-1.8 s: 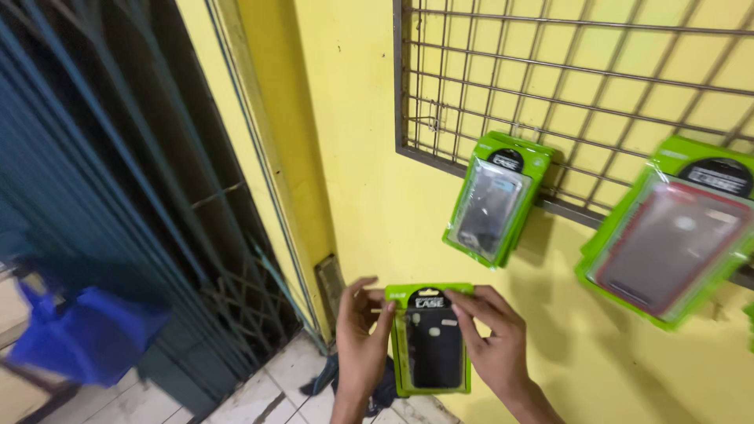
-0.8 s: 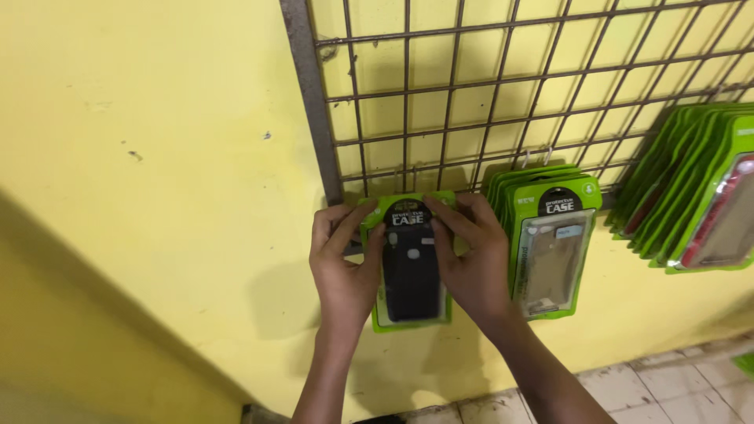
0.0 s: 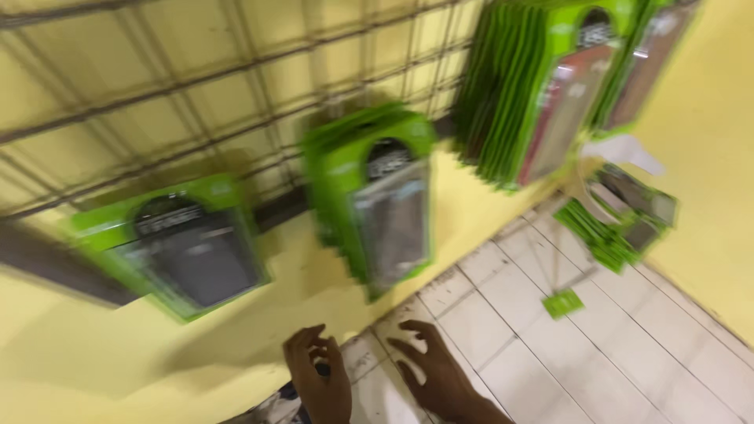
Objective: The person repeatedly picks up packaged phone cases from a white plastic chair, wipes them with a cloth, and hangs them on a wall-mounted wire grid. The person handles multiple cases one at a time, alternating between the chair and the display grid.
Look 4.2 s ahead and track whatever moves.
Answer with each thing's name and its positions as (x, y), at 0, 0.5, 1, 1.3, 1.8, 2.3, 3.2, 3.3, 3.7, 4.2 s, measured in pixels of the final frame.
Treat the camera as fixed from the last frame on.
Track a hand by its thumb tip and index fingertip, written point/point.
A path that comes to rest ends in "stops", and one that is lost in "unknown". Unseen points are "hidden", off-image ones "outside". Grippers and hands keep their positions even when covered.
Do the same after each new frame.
translucent blue-gray phone case in green package: (663, 208) (663, 208) (663, 208) (663, 208) (663, 208) (701, 219) (669, 239) (670, 231) (715, 174) (724, 170)
brown wiping cloth: (628, 192) (628, 192) (628, 192) (628, 192) (628, 192) (628, 192) (656, 194) (679, 187) outside outside
left hand: (332, 338)/(322, 324) (481, 324)/(475, 310) (638, 276)/(634, 262) (681, 238)/(677, 230) (704, 218)/(698, 216) (690, 227)/(686, 226) (659, 263)/(645, 263) (662, 254)/(644, 251) (707, 193)/(708, 188) (727, 179)/(710, 175)
right hand: (398, 368)/(389, 339) (627, 332)/(634, 309) outside outside (702, 248)/(707, 254) (693, 240)/(707, 242) (666, 211)/(661, 206) (694, 196)/(692, 193) (751, 183)/(742, 148) outside

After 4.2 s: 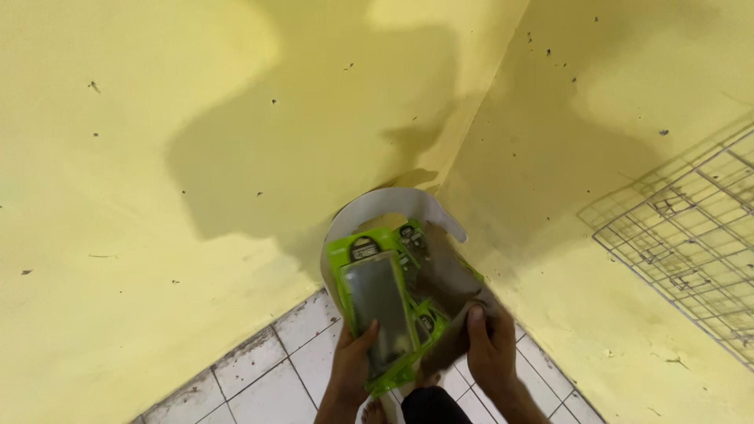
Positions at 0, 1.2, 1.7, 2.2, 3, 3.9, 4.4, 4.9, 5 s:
translucent blue-gray phone case in green package: (375, 306) (417, 318) (432, 336) (415, 275) (399, 355) outside outside outside outside
brown wiping cloth: (454, 294) (447, 307) (464, 271) (443, 341) (388, 280) (392, 305) stops
left hand: (371, 323)/(374, 303) (413, 287)/(419, 251) (435, 323)/(432, 292) (414, 294)/(388, 276) (387, 361)/(379, 366) outside outside outside outside
right hand: (475, 303)/(464, 304) (406, 370)/(396, 323) (432, 285)/(464, 231) (437, 317)/(432, 310) (398, 295)/(389, 274) outside/(317, 421) outside outside outside

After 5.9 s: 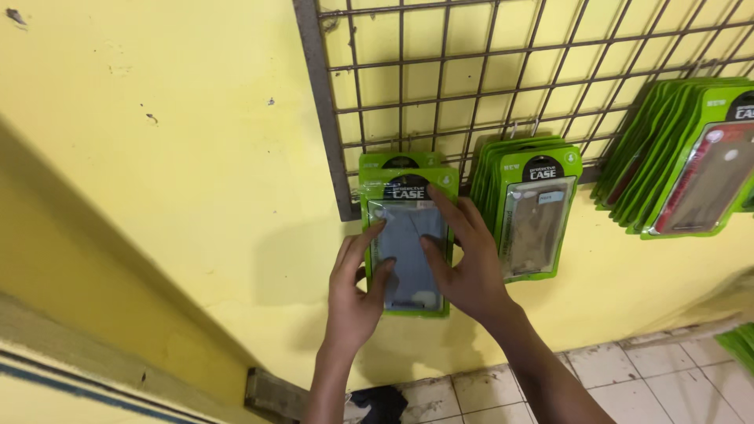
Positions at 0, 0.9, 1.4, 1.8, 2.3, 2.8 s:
translucent blue-gray phone case in green package: (408, 244) (395, 199) (400, 227) (400, 227) hidden hidden
left hand: (390, 266)/(385, 224) (393, 251)/(377, 216) (414, 346)/(402, 320) (467, 412)/(469, 399) outside outside
right hand: (427, 245)/(433, 191) (419, 227)/(427, 178) (434, 350)/(433, 307) outside outside outside

